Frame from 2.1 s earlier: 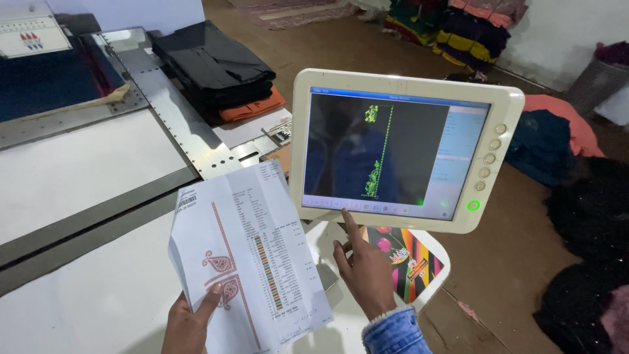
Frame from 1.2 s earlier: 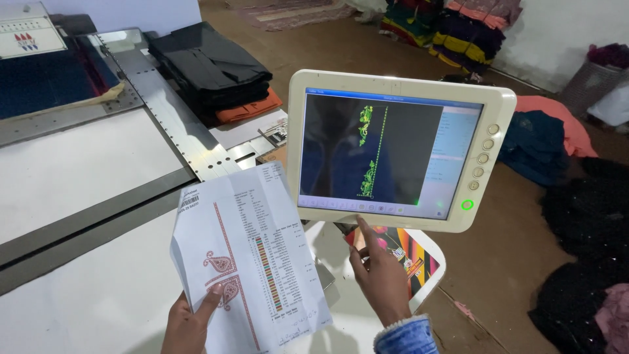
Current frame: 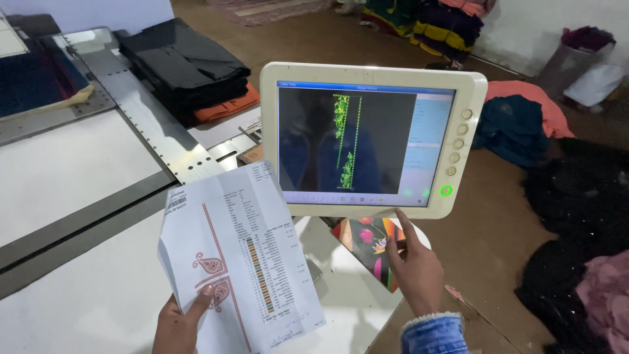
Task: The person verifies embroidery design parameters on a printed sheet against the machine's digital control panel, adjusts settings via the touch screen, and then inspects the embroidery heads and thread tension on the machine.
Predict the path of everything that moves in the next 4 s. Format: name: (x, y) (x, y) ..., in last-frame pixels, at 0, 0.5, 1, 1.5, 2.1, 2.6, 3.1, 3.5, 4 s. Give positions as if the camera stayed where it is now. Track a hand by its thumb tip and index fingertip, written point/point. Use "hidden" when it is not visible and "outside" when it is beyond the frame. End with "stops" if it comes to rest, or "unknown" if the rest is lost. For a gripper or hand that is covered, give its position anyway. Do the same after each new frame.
printed embroidery design sheets: (241, 262) (237, 262) (239, 261) (236, 260) (233, 262) (220, 261) (213, 263) (226, 263) (235, 253)
left hand: (209, 287)/(206, 287) (205, 288)/(204, 290) (207, 286)/(205, 293) (205, 287)/(202, 290) (202, 288)/(199, 298) (191, 293)/(186, 293) (184, 294)/(183, 298) (197, 292)/(196, 293) (214, 295)/(211, 290)
right hand: (391, 240)/(398, 211) (402, 231)/(417, 204) (387, 242)/(412, 210) (347, 247)/(369, 210) (352, 235)/(365, 202) (336, 218)/(346, 192) (326, 231)/(335, 201) (273, 266)/(276, 277) (282, 259)/(276, 264)

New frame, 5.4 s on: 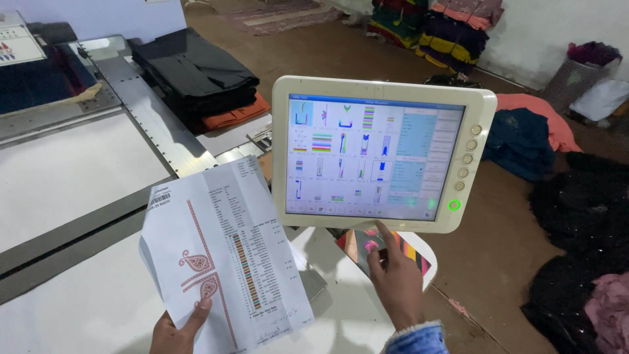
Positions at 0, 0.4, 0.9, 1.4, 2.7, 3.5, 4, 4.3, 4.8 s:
printed embroidery design sheets: (226, 256) (222, 255) (218, 256) (224, 258) (234, 257) (238, 273) (241, 275) (242, 273) (239, 283)
left hand: (207, 299)/(203, 304) (204, 298)/(199, 301) (196, 301)/(194, 300) (202, 300)/(199, 299) (215, 297)/(215, 291) (194, 257)/(200, 250) (193, 270)/(199, 263) (200, 272)/(202, 265) (198, 278)/(197, 274)
right hand: (375, 251)/(377, 224) (338, 235)/(339, 231) (312, 239)/(312, 221) (322, 244)/(326, 234) (295, 251)/(282, 243) (290, 263)/(282, 258) (291, 264)/(287, 264) (296, 259)/(293, 258) (336, 251)/(344, 218)

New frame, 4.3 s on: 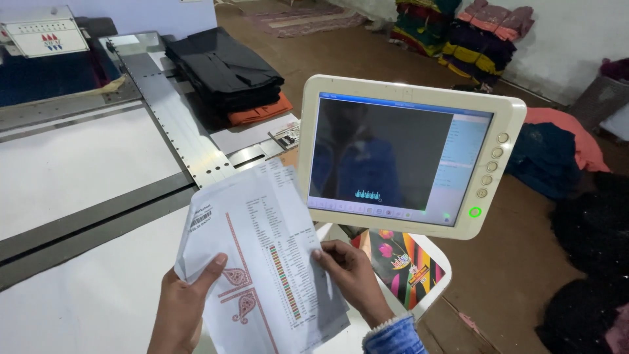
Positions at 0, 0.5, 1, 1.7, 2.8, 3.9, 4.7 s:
printed embroidery design sheets: (261, 262) (258, 272) (265, 275) (265, 269) (265, 270) (259, 273) (270, 281)
left hand: (224, 256)/(224, 251) (221, 262)/(218, 259) (232, 260)/(232, 255) (230, 255)/(231, 254) (227, 255)/(229, 255) (222, 261)/(225, 257) (228, 256)/(239, 254)
right hand: (314, 253)/(310, 252) (352, 249)/(362, 218) (348, 256)/(361, 217) (341, 253)/(360, 216) (341, 256)/(359, 216) (343, 243)/(354, 218) (313, 280)/(309, 281)

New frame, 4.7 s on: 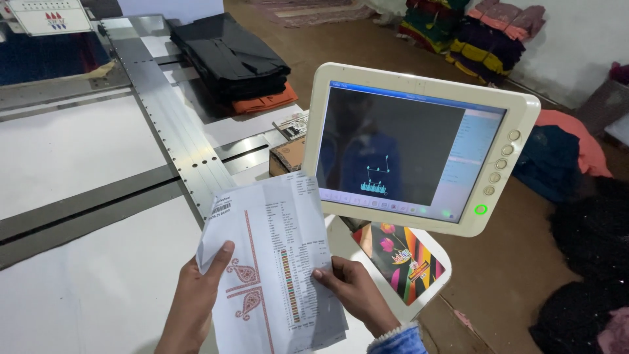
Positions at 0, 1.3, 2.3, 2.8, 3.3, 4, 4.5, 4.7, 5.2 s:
printed embroidery design sheets: (270, 269) (256, 253) (276, 244) (251, 242) (252, 244) (267, 245) (266, 240) (255, 239) (244, 236)
left hand: (230, 243)/(241, 242) (222, 250)/(221, 246) (250, 256)/(251, 248) (227, 255)/(226, 249) (228, 257)/(225, 253) (240, 259)/(240, 252) (244, 260)/(238, 259) (237, 258)/(229, 257) (228, 256)/(224, 252)
right hand: (314, 270)/(309, 271) (346, 235)/(359, 201) (311, 253)/(308, 247) (348, 237)/(357, 213) (347, 238)/(359, 201) (310, 254)/(302, 256) (311, 252)/(304, 254) (322, 249)/(315, 253) (358, 234)/(371, 204)

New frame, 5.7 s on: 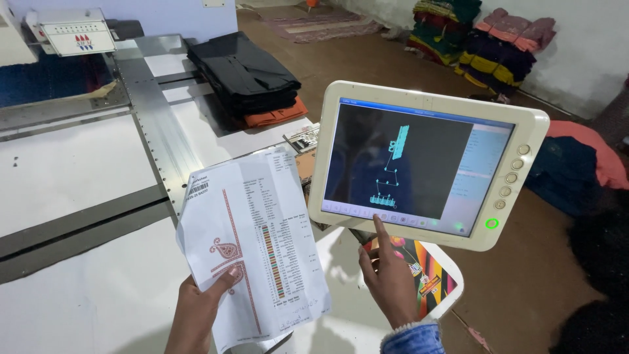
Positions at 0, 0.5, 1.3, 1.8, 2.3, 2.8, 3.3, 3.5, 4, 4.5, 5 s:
printed embroidery design sheets: (253, 250) (254, 249) (255, 252) (256, 252) (258, 252) (255, 252) (255, 252) (256, 252) (260, 254) (274, 260) (282, 277)
left hand: (237, 269)/(233, 264) (238, 270)/(235, 265) (238, 272)/(233, 267) (239, 271)/(231, 267) (239, 272)/(234, 265) (236, 271)/(231, 265) (235, 272)/(227, 269) (235, 272)/(222, 273) (240, 273)/(235, 270) (246, 268)/(243, 269) (250, 266)/(248, 276)
right hand: (362, 252)/(378, 215) (358, 258)/(375, 220) (355, 265)/(372, 223) (355, 265)/(374, 224) (351, 257)/(371, 217) (346, 253)/(369, 216) (350, 253)/(368, 217) (351, 251)/(369, 217) (332, 260)/(333, 248) (319, 272)/(312, 272) (320, 255)/(314, 260)

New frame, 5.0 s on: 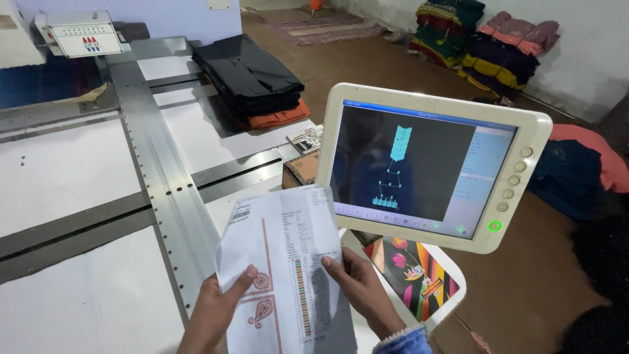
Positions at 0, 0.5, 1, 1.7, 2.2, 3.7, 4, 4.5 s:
printed embroidery design sheets: (285, 278) (283, 287) (281, 294) (275, 286) (290, 299) (305, 307) (304, 301) (332, 297)
left hand: (253, 267)/(251, 277) (248, 265)/(253, 268) (250, 268)/(256, 270) (240, 263)/(249, 263) (259, 269)/(267, 269) (282, 274)/(282, 267) (285, 272)/(285, 270) (304, 274)/(304, 271)
right hand: (324, 257)/(317, 262) (318, 253)/(313, 257) (314, 235)/(310, 236) (318, 235)/(312, 233) (331, 249)/(325, 245) (435, 266)/(453, 237) (435, 260)/(453, 232) (433, 261)/(445, 233)

